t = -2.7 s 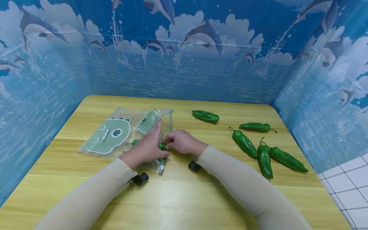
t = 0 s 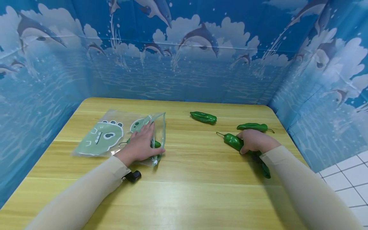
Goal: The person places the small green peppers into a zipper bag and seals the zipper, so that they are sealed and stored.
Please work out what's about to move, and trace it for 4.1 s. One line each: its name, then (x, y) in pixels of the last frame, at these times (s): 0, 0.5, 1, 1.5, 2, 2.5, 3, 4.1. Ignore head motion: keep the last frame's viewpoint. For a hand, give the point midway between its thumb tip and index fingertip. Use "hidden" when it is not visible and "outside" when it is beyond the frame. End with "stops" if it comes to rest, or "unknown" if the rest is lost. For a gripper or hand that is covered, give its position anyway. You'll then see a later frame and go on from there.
green pepper: (236, 143) (237, 143) (236, 142) (235, 143) (215, 136) (199, 132) (190, 130) (173, 135)
right hand: (243, 145) (243, 145) (243, 145) (240, 145) (220, 138) (209, 134) (202, 134) (185, 137)

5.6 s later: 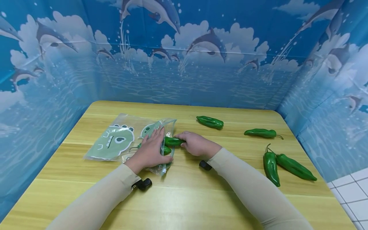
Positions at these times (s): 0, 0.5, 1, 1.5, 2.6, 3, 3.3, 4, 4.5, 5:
right hand: (183, 141) (180, 142) (179, 139) (177, 140) (174, 142) (176, 143) (174, 144) (172, 143) (174, 140) (187, 127)

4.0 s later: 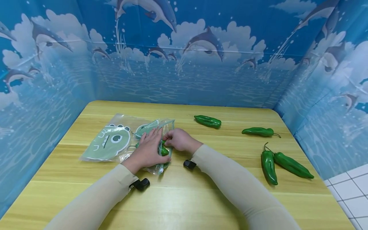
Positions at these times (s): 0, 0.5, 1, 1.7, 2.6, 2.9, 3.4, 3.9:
right hand: (169, 143) (172, 140) (184, 127) (202, 116) (211, 115) (213, 116) (215, 119) (216, 121)

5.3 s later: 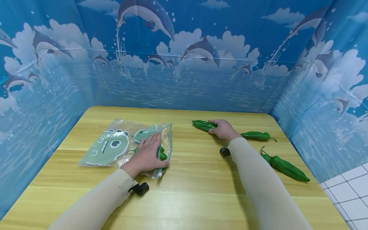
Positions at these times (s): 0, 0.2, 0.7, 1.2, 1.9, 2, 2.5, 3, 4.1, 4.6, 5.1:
stemless green pepper: hidden (205, 126) (204, 127) (199, 127) (183, 140) (182, 142) (175, 147) (174, 147) (167, 146) (165, 146) (163, 146)

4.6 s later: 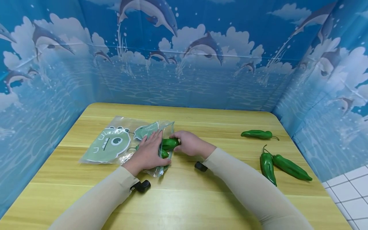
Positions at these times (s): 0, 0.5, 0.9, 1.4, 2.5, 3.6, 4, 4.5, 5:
right hand: (177, 144) (175, 142) (174, 141) (173, 143) (171, 143) (171, 143) (179, 135) (194, 128) (209, 126)

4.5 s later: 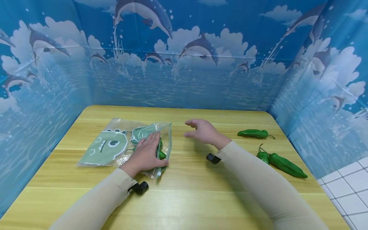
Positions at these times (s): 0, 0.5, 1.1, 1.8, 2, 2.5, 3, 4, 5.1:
long green pepper: (287, 165) (287, 165) (287, 165) (287, 165) (287, 165) (285, 164) (284, 163) (283, 159) (277, 144)
right hand: (190, 128) (205, 126) (235, 127) (273, 145) (279, 151) (283, 161) (283, 161) (286, 157) (279, 141)

